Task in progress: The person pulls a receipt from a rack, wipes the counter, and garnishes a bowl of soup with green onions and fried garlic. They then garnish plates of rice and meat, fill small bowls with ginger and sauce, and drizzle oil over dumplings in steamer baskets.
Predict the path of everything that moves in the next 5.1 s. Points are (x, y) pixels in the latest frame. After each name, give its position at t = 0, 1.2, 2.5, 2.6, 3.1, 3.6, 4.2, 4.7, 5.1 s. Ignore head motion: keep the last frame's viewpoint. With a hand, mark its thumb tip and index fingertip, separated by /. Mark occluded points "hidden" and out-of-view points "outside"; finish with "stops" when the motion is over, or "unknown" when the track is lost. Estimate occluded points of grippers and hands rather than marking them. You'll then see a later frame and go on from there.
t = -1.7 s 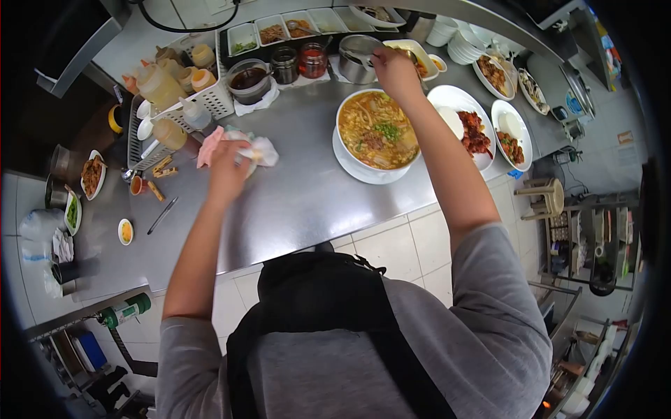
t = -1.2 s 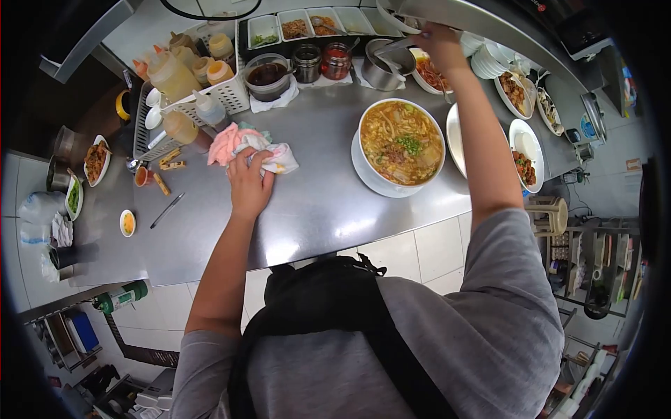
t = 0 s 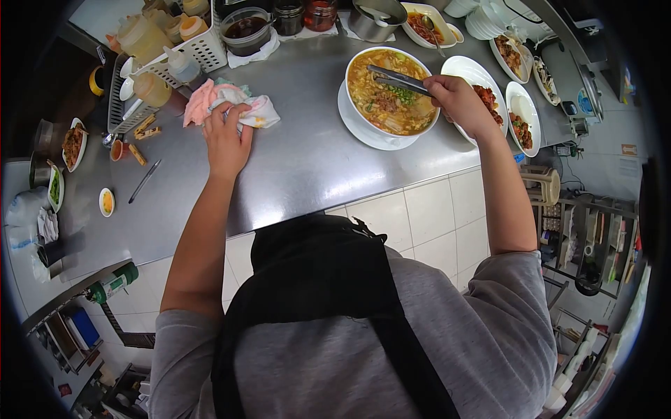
white bowl of soup: (392, 93) (392, 93) (129, 240) (105, 268) (78, 278) (72, 252) (69, 236) stops
white underplate: (380, 114) (380, 114) (161, 245) (133, 269) (98, 279) (88, 250) (85, 237) stops
left hand: (248, 124)/(247, 108) (322, 83)/(317, 64) (84, 262)/(104, 230) (72, 289)/(87, 260) (62, 300)/(71, 277) (60, 263)/(71, 245) (63, 240)/(73, 229) (88, 251)/(98, 243) (111, 272)/(118, 269)
right hand: (428, 85)/(423, 87) (448, 113)/(435, 128) (162, 202)/(169, 208) (121, 231)/(134, 236) (77, 250)/(95, 253) (68, 234)/(82, 231) (71, 239)/(85, 220) (236, 259)/(229, 266) (368, 194)/(370, 185)

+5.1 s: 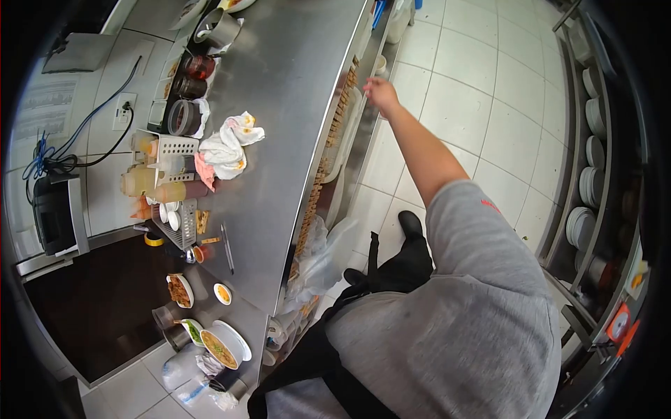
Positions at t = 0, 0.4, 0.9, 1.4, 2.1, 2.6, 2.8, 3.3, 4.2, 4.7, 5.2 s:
wooden clothespin: hidden (353, 81) (376, 125) (236, 336) stops
plate of rice and red glazed meat: outside outside outside outside outside outside outside outside (267, 200) (228, 226) (222, 215)
plate of rice and meat with green garnish: outside outside outside outside outside outside outside outside outside (258, 79) (258, 79)
left hand: (272, 347)/(279, 342) (284, 356)/(290, 352) (275, 370)/(275, 367) (248, 365)/(252, 359) (289, 302)/(291, 299) (353, 126)/(341, 121) (312, 32)/(289, 27) outside (323, 230)/(312, 231) (285, 248)/(287, 238) (258, 256)/(257, 252)
right hand: (369, 86)/(364, 80) (355, 71)/(350, 71) (385, 129)/(378, 131) (234, 339)/(235, 331) (363, 268)/(365, 264) (467, 142)/(464, 140) (448, 96)/(445, 99) outside outside (318, 48)/(324, 52) (166, 71)/(168, 67)

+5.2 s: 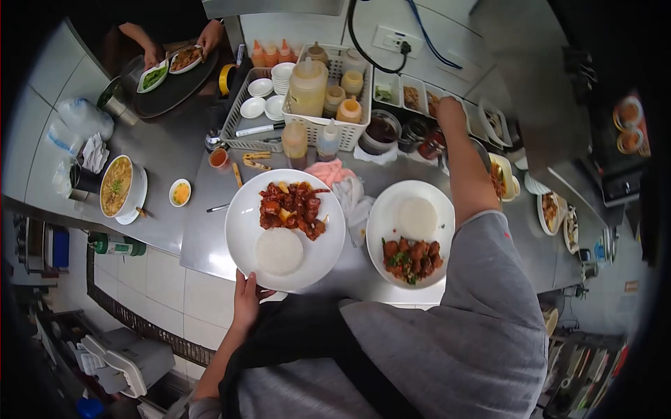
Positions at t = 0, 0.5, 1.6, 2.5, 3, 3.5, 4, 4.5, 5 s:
metal garnish spoon: hidden hidden (314, 193) (302, 192) (447, 114) stops
long metal spoon: hidden hidden hidden hidden hidden hidden (469, 157) (363, 189) (307, 206)
left hand: (251, 273)/(250, 259) (252, 269)/(249, 256) (229, 258)/(231, 241) (229, 258)/(232, 241) (221, 252)/(231, 243) (223, 250)/(232, 243) (224, 252)/(234, 245) stops
right hand: (439, 106)/(442, 105) (442, 107)/(443, 107) (326, 207)/(324, 200) (318, 210)/(313, 197) (455, 113)/(455, 111) (448, 134)/(455, 134) (478, 148)/(475, 148) (402, 190)/(397, 188) (339, 204)/(337, 202)

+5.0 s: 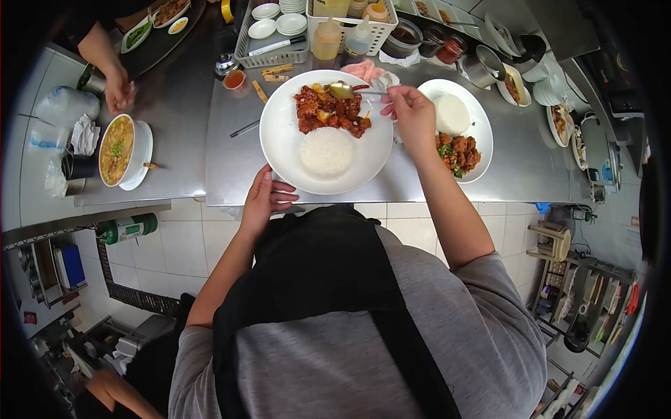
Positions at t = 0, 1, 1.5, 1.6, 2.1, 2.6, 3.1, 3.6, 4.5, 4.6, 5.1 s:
white bowl of soup: (117, 151) (117, 151) (117, 151) (117, 151) (117, 151) (117, 151) (117, 151) (115, 149) (101, 116) stops
white underplate: (134, 157) (134, 157) (134, 157) (134, 157) (134, 157) (134, 157) (134, 157) (130, 158) (112, 125) stops
stained white cloth: (386, 84) (379, 105) (380, 117) (382, 114) (389, 120) (373, 107) (384, 111) stops
wooden clothespin: (151, 166) (151, 166) (151, 166) (151, 166) (151, 166) (151, 166) (151, 166) (154, 161) (138, 124) stops
plate of rice and red glazed meat: (326, 132) (301, 147) (286, 153) (286, 152) (279, 157) (276, 153) (284, 151) (272, 146) (248, 148) stops
long metal spoon: (362, 93) (488, 69) (488, 69) (488, 69) hidden hidden hidden hidden hidden hidden hidden
left hand: (266, 172)/(274, 165) (246, 168)/(250, 161) (234, 174)/(242, 171) (235, 174)/(244, 171) (231, 176)/(238, 171) (224, 179)/(230, 170) (137, 186)/(143, 180) (140, 175)/(147, 169) (123, 138)/(129, 132) (124, 138)/(130, 132) (156, 159)/(158, 157)
right hand: (390, 92)/(386, 91) (388, 89)/(396, 85) (374, 99)/(377, 96) (354, 122)/(351, 113) (341, 142)/(335, 138) (392, 107)/(392, 111) (328, 184)/(328, 166) (315, 184)/(326, 164) (286, 187)/(302, 165) (283, 188)/(299, 166) (286, 183)/(301, 160)

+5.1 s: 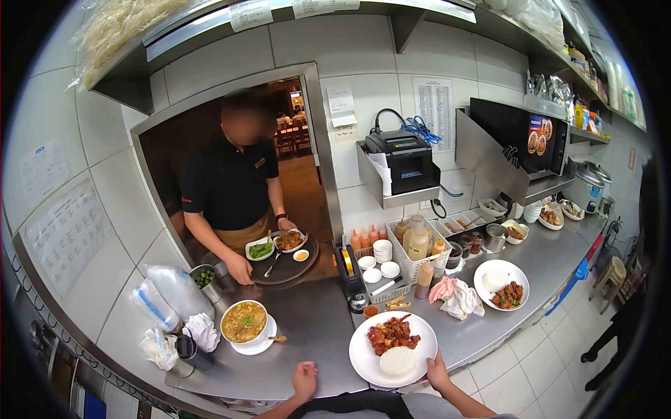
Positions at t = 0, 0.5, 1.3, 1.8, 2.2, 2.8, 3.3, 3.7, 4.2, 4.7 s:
plate of rice and red glazed meat: (393, 349) (394, 348) (393, 349) (393, 349) (392, 349) (393, 348) (391, 349) (374, 358) (278, 358) (246, 334)
plate of rice and meat with green garnish: (501, 285) (501, 285) (501, 285) (501, 285) (501, 285) (501, 285) (501, 285) (507, 294) (450, 330) (330, 352)
left hand: (311, 366)/(313, 365) (329, 371)/(327, 364) (363, 367)/(374, 377) (359, 367)/(370, 374) (359, 367)/(369, 374) (361, 367)/(369, 373) (360, 369)/(362, 366) (348, 383)/(347, 377) (256, 380)/(257, 374) (226, 352)/(230, 349)
right hand: (429, 359)/(432, 345) (429, 360)/(432, 346) (432, 358)/(437, 342) (444, 354)/(445, 341) (444, 355)/(441, 344) (497, 324)/(492, 325) (514, 304)/(517, 300) (522, 313)/(524, 305) (479, 354)/(480, 338) (356, 369)/(359, 355)

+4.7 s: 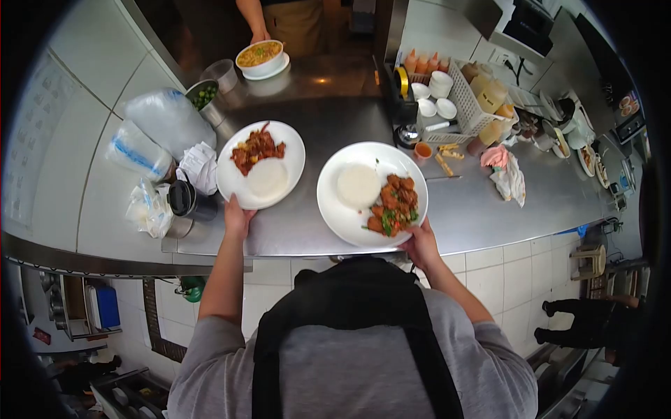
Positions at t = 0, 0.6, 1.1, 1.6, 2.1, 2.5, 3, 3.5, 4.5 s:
stained white cloth: (508, 180) (508, 180) (512, 175) (531, 200) (512, 208) (512, 206) (510, 211) (510, 200) (510, 200)
plate of rice and red glazed meat: (260, 164) (257, 142) stops
plate of rice and meat with green garnish: (372, 195) (352, 139) (355, 162) (443, 203) (460, 215) (459, 211) (434, 209) (341, 169) (349, 150)
left hand: (233, 193)/(238, 188) (245, 181)/(256, 181) (316, 173)/(320, 173) (406, 193)/(405, 195) (431, 201)/(429, 203) (427, 200)/(427, 203) (393, 206)/(398, 206) (304, 186)/(307, 185) (460, 188)/(465, 186)
right hand: (407, 227)/(410, 208) (377, 164)/(381, 154) (505, 184)/(508, 180) (558, 177)/(551, 174) (491, 213)/(484, 210) (508, 222)/(500, 218) (524, 202)/(523, 193) (477, 169)/(480, 159) (485, 204)/(484, 194)

